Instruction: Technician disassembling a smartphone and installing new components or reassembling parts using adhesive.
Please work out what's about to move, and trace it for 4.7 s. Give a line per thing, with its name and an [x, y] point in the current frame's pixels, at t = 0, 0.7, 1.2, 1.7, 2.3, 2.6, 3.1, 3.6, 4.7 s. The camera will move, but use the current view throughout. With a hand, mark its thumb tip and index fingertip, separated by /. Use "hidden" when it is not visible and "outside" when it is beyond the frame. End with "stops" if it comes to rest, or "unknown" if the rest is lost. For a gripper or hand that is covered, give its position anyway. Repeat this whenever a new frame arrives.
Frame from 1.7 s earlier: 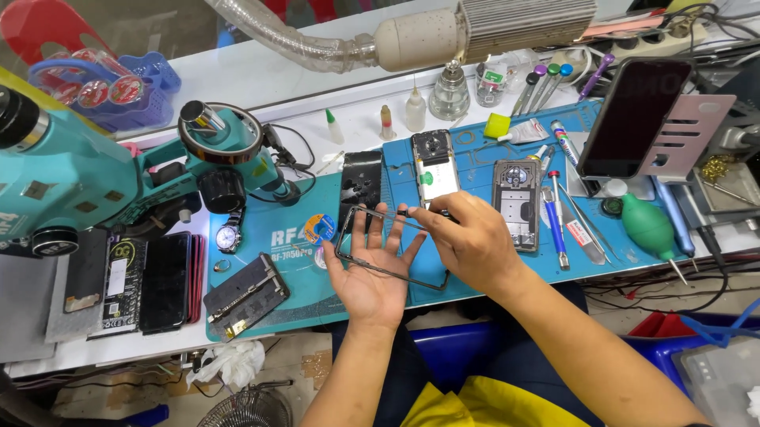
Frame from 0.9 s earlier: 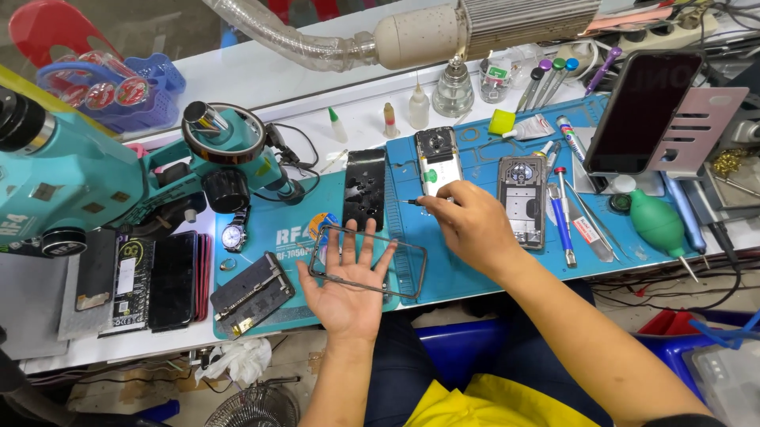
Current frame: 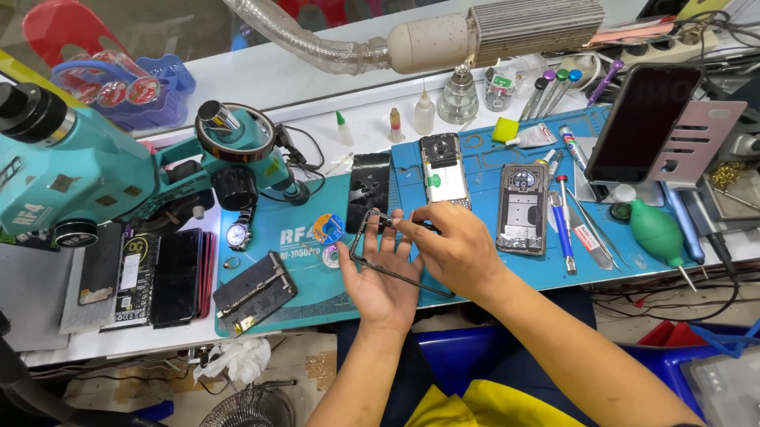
thin black phone frame: [401, 254] [398, 249] [402, 248] [410, 246] [419, 246] [410, 243] [427, 244] [431, 242] [439, 245]
black phone back cover: [522, 209] [522, 209] [522, 209] [527, 205] [522, 204] [526, 215] [445, 231] [430, 239] [439, 242]
small black-handled pry tool: [419, 224] [408, 243] [403, 242] [543, 198] [573, 199] [560, 222] [479, 270] [463, 276] [463, 275]
left hand: [337, 245]/[376, 215] [337, 240]/[378, 210] [337, 239]/[379, 209] [341, 239]/[379, 207] [346, 234]/[390, 202] [336, 233]/[378, 203] [357, 230]/[404, 208] [365, 231]/[408, 197] [381, 233]/[412, 196]
right hand: [417, 228]/[392, 224] [417, 243]/[379, 239] [420, 244]/[394, 236] [515, 231]/[552, 209] [527, 220]/[557, 214] [532, 220]/[542, 233] [445, 264]/[479, 260] [434, 272]/[464, 267] [440, 275]/[467, 270]

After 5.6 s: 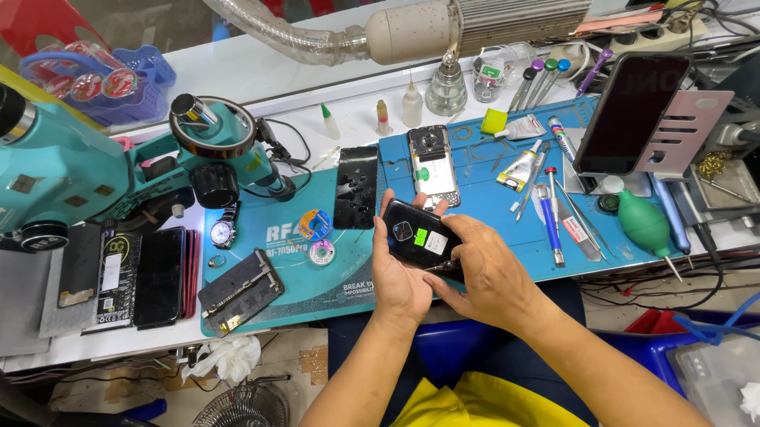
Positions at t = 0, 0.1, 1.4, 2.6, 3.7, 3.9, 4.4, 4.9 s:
thin black phone frame: [432, 242] [431, 242] [417, 240] [418, 244] [426, 254] [432, 261] [427, 241] [442, 222]
black phone back cover: [432, 241] [431, 241] [417, 240] [418, 244] [426, 254] [432, 259] [427, 241] [442, 222]
small black-handled pry tool: hidden hidden [533, 225] [489, 348] [549, 294] [552, 343] [535, 269] [562, 238]
left hand: [374, 221]/[388, 192] [372, 219]/[386, 191] [361, 210]/[366, 185] [346, 208]/[370, 174] [363, 220]/[377, 224] [362, 248]/[374, 235] [380, 198]/[385, 201] [376, 203]/[388, 192]
right hand: [426, 274]/[454, 262] [426, 272]/[454, 261] [481, 243]/[516, 235] [461, 302]/[488, 314] [488, 282]/[529, 296] [495, 290]/[543, 313] [491, 261]/[527, 279] [511, 241]/[547, 245]

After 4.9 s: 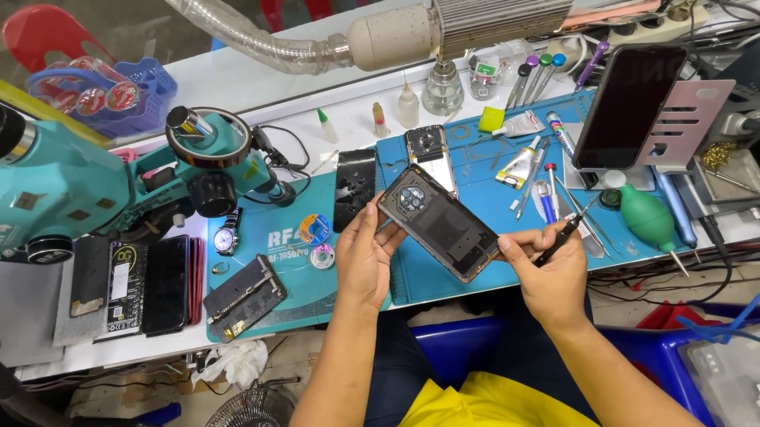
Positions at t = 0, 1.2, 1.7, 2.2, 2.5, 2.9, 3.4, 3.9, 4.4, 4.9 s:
thin black phone frame: [439, 223] [431, 221] [420, 214] [412, 224] [412, 236] [436, 242] [440, 247] [442, 246] [447, 247] [406, 246]
black phone back cover: [439, 223] [431, 221] [420, 214] [412, 224] [412, 236] [436, 242] [440, 247] [442, 246] [447, 247] [406, 246]
small black-handled pry tool: [562, 236] [534, 209] [463, 256] [504, 208] [484, 189] [473, 200] [442, 225] [455, 211] [477, 196] [458, 208]
left hand: [372, 207]/[384, 195] [378, 193]/[390, 196] [368, 201]/[376, 197] [362, 207]/[368, 200] [365, 215]/[370, 204] [398, 217]/[399, 202] [408, 219]/[409, 204] [411, 220]/[412, 205] [415, 220]/[412, 199] [355, 226]/[358, 205]
right hand: [510, 240]/[546, 244] [489, 221]/[520, 217] [448, 243]/[455, 255] [463, 229]/[492, 226] [474, 209]/[486, 207] [443, 212]/[467, 213] [438, 216]/[440, 222] [438, 216]/[447, 216] [444, 213]/[466, 208] [458, 226]/[466, 222]

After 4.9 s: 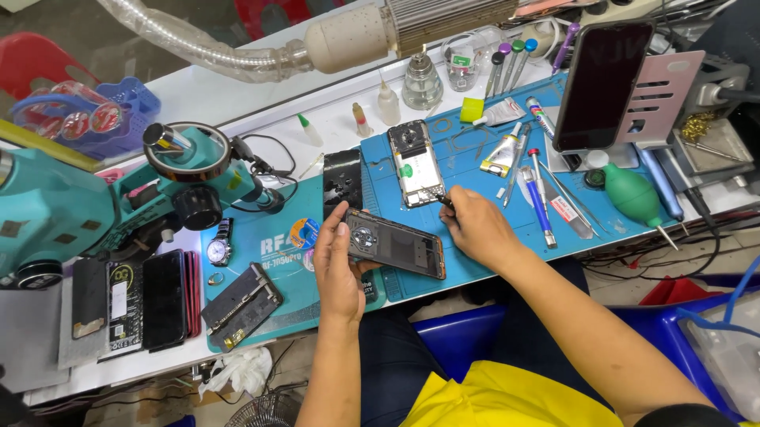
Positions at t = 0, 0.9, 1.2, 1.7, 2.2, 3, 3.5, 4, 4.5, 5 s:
thin black phone frame: [394, 243] [411, 238] [410, 233] [412, 237] [407, 227] [419, 237] [419, 241] [420, 236] stops
black phone back cover: [394, 243] [411, 238] [410, 233] [413, 234] [407, 227] [422, 241] [420, 242] [423, 240] stops
small black-handled pry tool: [445, 200] [510, 199] [520, 229] [493, 300] [456, 283] [483, 206] [471, 216] [478, 212] [471, 210] [470, 231]
left hand: [341, 227]/[344, 206] [350, 213]/[356, 201] [352, 216]/[361, 213] [420, 245]/[370, 187] [446, 257]/[409, 199] [415, 231]/[414, 205] [409, 218]/[413, 219] [417, 224]/[414, 213] [399, 221]/[400, 211] [400, 215]/[401, 211]
right hand: [447, 219]/[454, 214] [462, 220]/[498, 210] [472, 231]/[510, 238] [454, 299]/[487, 304] [429, 287]/[451, 285] [441, 210]/[440, 198] [437, 212]/[439, 208] [441, 217]/[441, 202] [431, 214]/[434, 205] [425, 227]/[426, 216]

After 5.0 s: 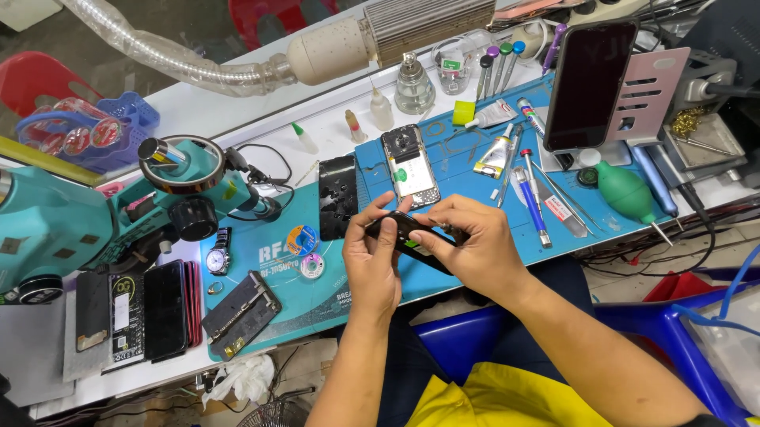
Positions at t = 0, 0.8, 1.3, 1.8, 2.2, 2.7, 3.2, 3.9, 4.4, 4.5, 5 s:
thin black phone frame: [416, 241] [414, 210] [421, 212] [415, 219] [408, 216] [405, 216] [411, 218] [422, 199] [372, 227] [367, 231] [376, 217]
black phone back cover: [416, 241] [414, 210] [421, 212] [415, 219] [408, 216] [405, 216] [411, 218] [422, 199] [372, 224] [367, 227] [376, 217]
small black-handled pry tool: [458, 234] [438, 252] [488, 214] [483, 229] [472, 245] [467, 246] [487, 217] [498, 217] [468, 289] [461, 293] [478, 269]
left hand: [390, 219]/[390, 215] [407, 233]/[398, 222] [391, 224]/[387, 208] [384, 221]/[390, 221] [406, 225]/[386, 210] [401, 226]/[384, 211] [389, 239]/[382, 224] [421, 224]/[400, 200] [381, 230]/[368, 170] [375, 236]/[362, 176] [392, 229]/[359, 183]
right hand: [414, 230]/[414, 220] [432, 228]/[425, 235] [461, 212]/[456, 202] [445, 231]/[444, 220] [436, 235]/[435, 226] [434, 237]/[432, 229] [454, 216]/[457, 224] [463, 212]/[469, 215] [432, 263]/[431, 246] [428, 264]/[425, 259] [437, 250]/[437, 246]

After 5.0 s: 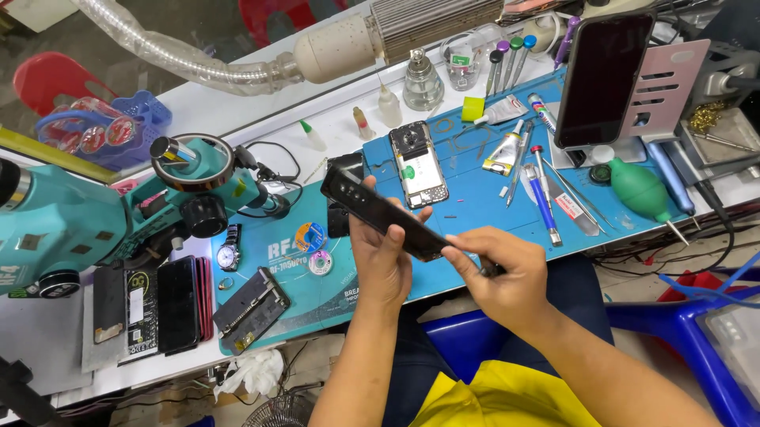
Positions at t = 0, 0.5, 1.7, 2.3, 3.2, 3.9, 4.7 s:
thin black phone frame: [386, 213] [392, 213] [403, 216] [404, 214] [419, 242] [442, 247] [425, 237]
black phone back cover: [386, 213] [392, 213] [403, 216] [404, 214] [419, 244] [442, 249] [425, 237]
small black-handled pry tool: [488, 266] [495, 222] [476, 221] [499, 188] [478, 220] [517, 233] [481, 249]
left hand: [402, 225]/[369, 179] [422, 221]/[389, 189] [424, 221]/[399, 193] [360, 223]/[270, 223] [388, 227]/[393, 215] [414, 242]/[414, 226] [373, 219]/[387, 223]
right hand: [447, 247]/[448, 243] [458, 225]/[455, 225] [445, 213]/[442, 213] [460, 188]/[462, 185] [437, 225]/[436, 211] [462, 227]/[461, 219] [435, 234]/[431, 228]

